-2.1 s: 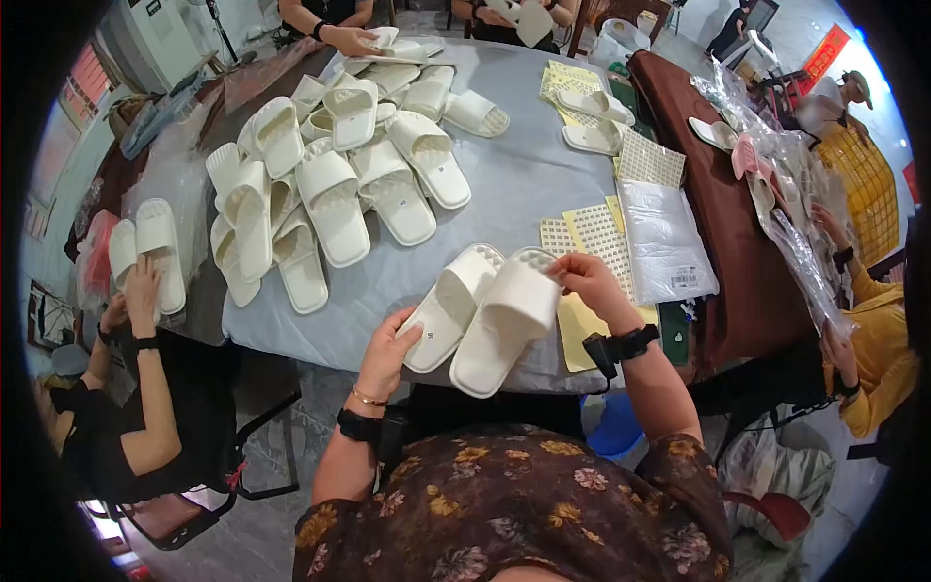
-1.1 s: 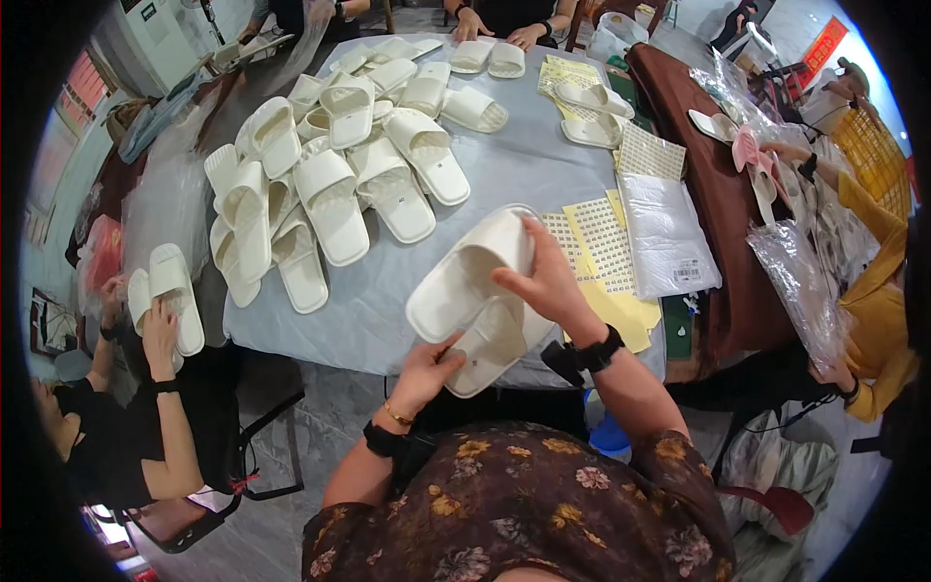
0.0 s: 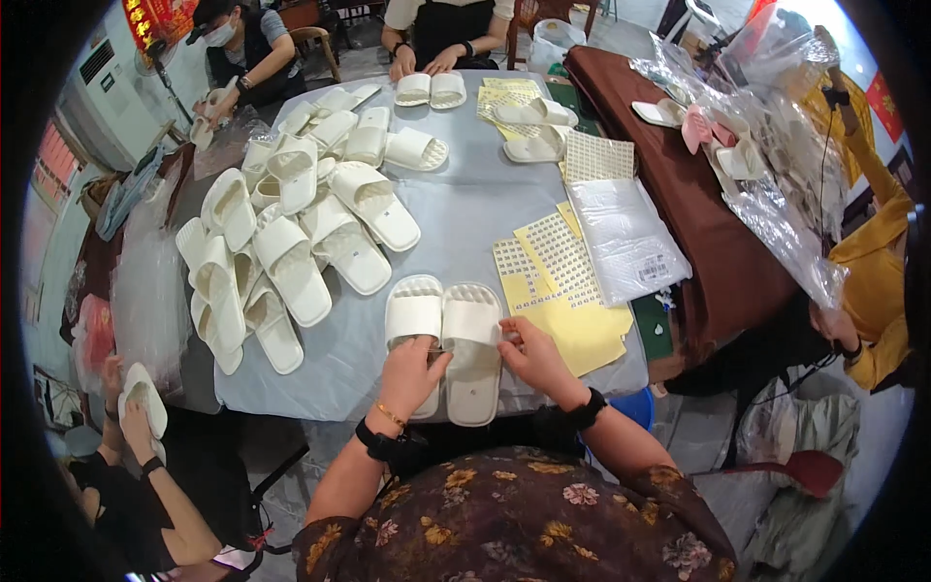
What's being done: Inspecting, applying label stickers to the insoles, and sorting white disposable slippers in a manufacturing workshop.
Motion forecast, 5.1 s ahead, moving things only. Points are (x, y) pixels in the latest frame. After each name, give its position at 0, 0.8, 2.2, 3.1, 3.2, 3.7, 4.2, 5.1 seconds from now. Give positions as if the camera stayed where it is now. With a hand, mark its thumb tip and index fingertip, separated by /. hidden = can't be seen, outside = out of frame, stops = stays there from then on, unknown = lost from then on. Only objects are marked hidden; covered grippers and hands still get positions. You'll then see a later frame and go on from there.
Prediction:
pair of white slippers: (444, 338) (436, 321) stops
left hand: (453, 360)/(436, 350) (439, 354)/(418, 323) (477, 358)/(473, 354) (470, 372)/(468, 350) stops
right hand: (501, 344)/(503, 327) (497, 336)/(492, 318) (491, 352)/(487, 346) (483, 332)/(488, 332) (483, 331)/(488, 333) (488, 325)/(495, 320) (485, 330)/(494, 325) (526, 337)/(528, 333)

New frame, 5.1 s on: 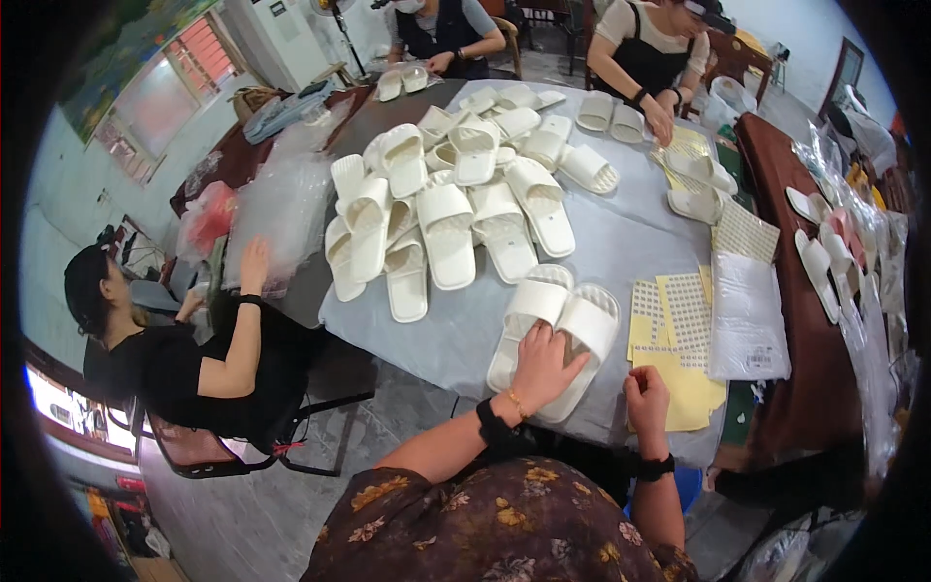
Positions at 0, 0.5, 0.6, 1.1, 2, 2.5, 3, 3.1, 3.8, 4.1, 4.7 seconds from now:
pair of white slippers: (557, 332) (414, 164) (406, 163) (427, 169) stops
pair of white slippers: (823, 271) (823, 271) (823, 271) (823, 271) (823, 271) (823, 271) (816, 266) (818, 266) (799, 265) (581, 341) (558, 350)
left hand: (582, 357)/(562, 337) (435, 166)/(415, 174) (437, 178)/(419, 173) (525, 370)/(521, 346) (525, 372)/(520, 350) (524, 368)/(519, 346) (517, 378)/(513, 353) (514, 378)/(512, 353) (541, 387)/(536, 356) (564, 385)/(556, 346) (526, 349)/(512, 307)
right hand: (630, 378)/(632, 376) (625, 378)/(629, 375) (623, 379)/(627, 376) (621, 379)/(623, 374) (715, 330)/(712, 327) (813, 277)/(820, 279) (813, 257)/(826, 271) (812, 257)/(821, 266) (812, 282)/(808, 264) (613, 363)/(614, 332) (617, 349)/(626, 338)

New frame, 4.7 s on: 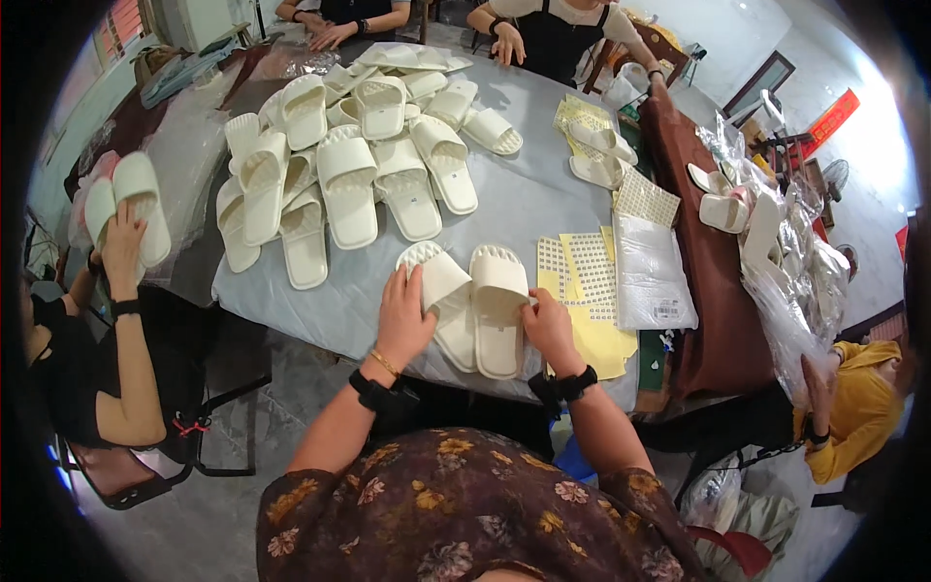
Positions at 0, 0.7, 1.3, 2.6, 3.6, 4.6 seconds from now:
pair of white slippers: (470, 306) (469, 287) (469, 285) (469, 292) (468, 292) (452, 288)
left hand: (430, 309)/(414, 266) (488, 348)/(498, 323) (488, 353)/(495, 327) (491, 354)/(497, 326) (491, 355)/(496, 327) (486, 316)/(455, 293)
right hand: (523, 305)/(530, 295) (514, 325)/(515, 321) (512, 326)/(515, 326) (511, 330)/(514, 330) (511, 326)/(520, 317) (540, 321)/(541, 319)

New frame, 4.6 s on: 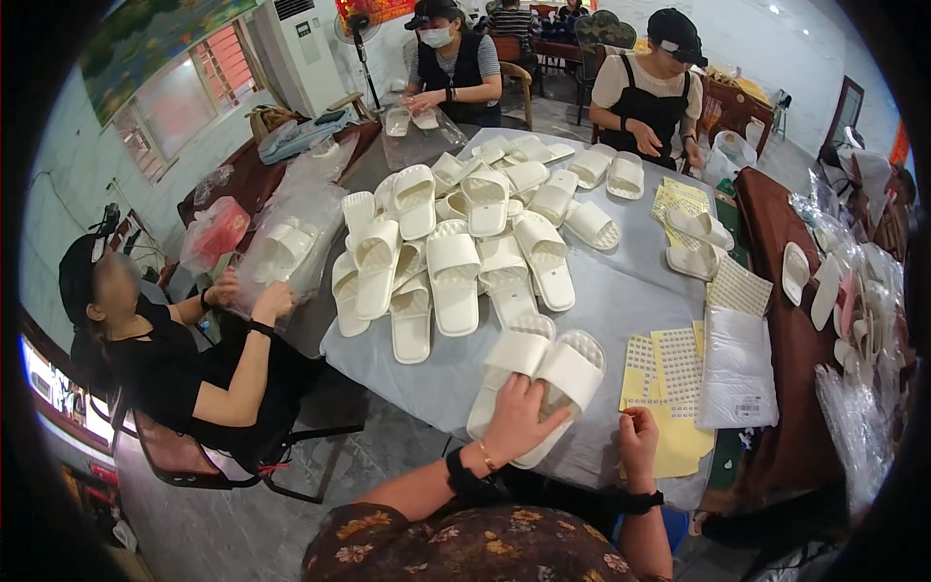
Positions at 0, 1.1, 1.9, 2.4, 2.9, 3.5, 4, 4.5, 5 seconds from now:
pair of white slippers: (538, 381) (441, 205) stops
pair of white slippers: hidden hidden (849, 336) (849, 336) (845, 325) (833, 344) (788, 337) (610, 417) (595, 412)
left hand: (566, 410)/(541, 386) (529, 416)/(528, 392) (528, 414)/(525, 391) (525, 413)/(524, 390) (519, 417)/(518, 391) (528, 416)/(527, 393) (542, 422)/(544, 393) (540, 440)/(543, 411) (559, 432)/(575, 399)
right hand: (623, 416)/(623, 414) (661, 410)/(655, 410) (767, 415)/(764, 412) (813, 376)/(822, 382) (813, 361)/(822, 375) (811, 373)/(811, 377) (801, 371)/(795, 364) (655, 372)/(648, 374) (638, 392)/(646, 382)

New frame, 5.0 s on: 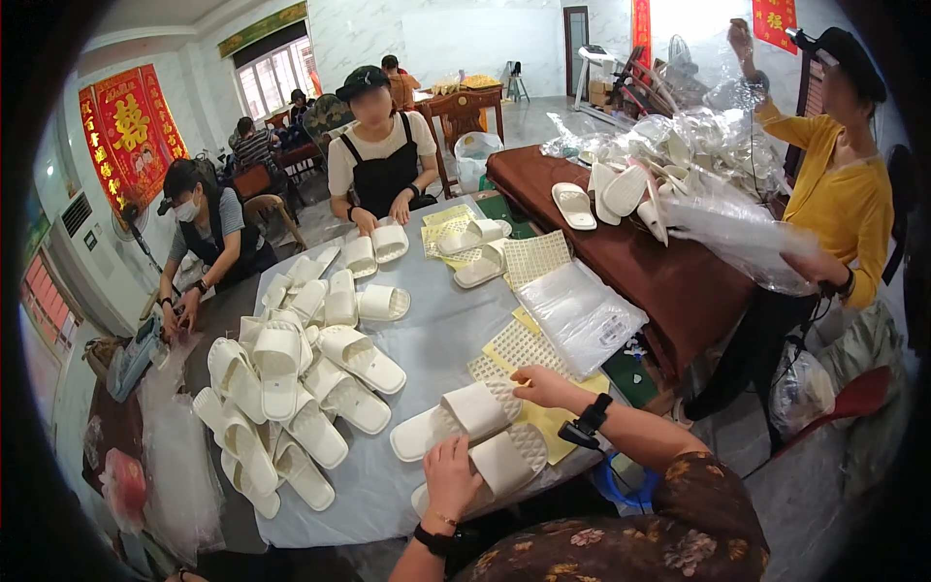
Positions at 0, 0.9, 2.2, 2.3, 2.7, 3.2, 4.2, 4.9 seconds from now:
pair of white slippers: (473, 441) (453, 445) (445, 414) stops
left hand: (477, 471)/(464, 439) (459, 461)/(434, 447) (487, 450)/(467, 428) (492, 451)/(473, 427) (497, 460)/(484, 437) (500, 459)/(490, 435) (507, 447)/(487, 420) (509, 447)/(487, 420)
right hand: (512, 394)/(514, 381) (525, 414)/(522, 402) (513, 410)/(506, 383) (516, 416)/(509, 390) (520, 425)/(512, 409) (529, 428)/(521, 419) (524, 426)/(521, 419) (519, 418)/(519, 415)

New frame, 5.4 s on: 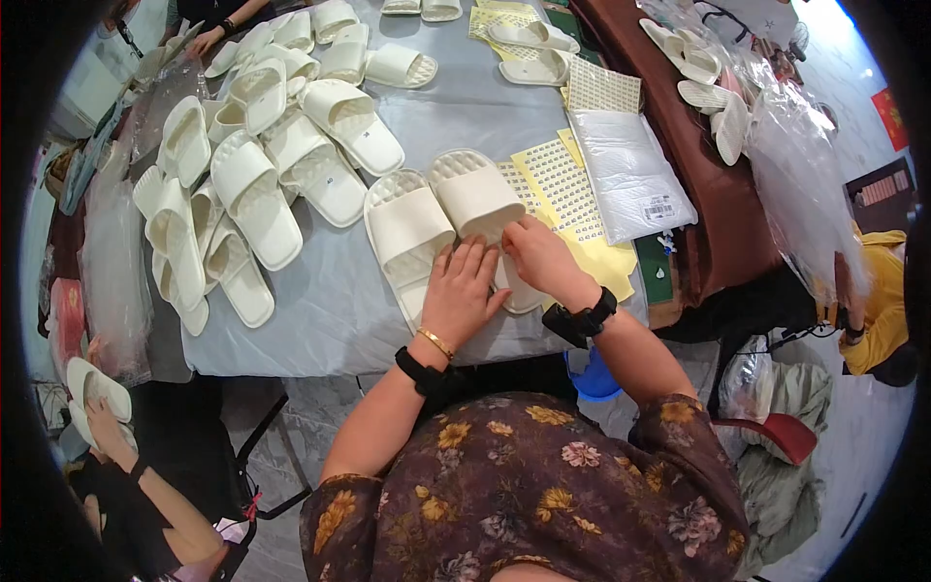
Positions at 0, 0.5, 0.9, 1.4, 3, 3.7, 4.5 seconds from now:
pair of white slippers: (447, 233) (446, 233) (448, 231) (448, 229) (204, 160) stops
pair of white slippers: hidden hidden hidden hidden (737, 128) (732, 128) (772, 86)
left hand: (505, 290)/(494, 250) (505, 289)/(494, 249) (499, 287)/(489, 250) (502, 254)/(470, 233) (425, 310)/(408, 281) (421, 311)/(399, 282) (473, 310)/(437, 270)
right hand: (512, 248)/(510, 244) (509, 241)/(516, 230) (521, 235)/(527, 226) (554, 250)/(553, 243) (698, 171)/(699, 166) (720, 148)/(717, 150) (806, 127)/(788, 104)

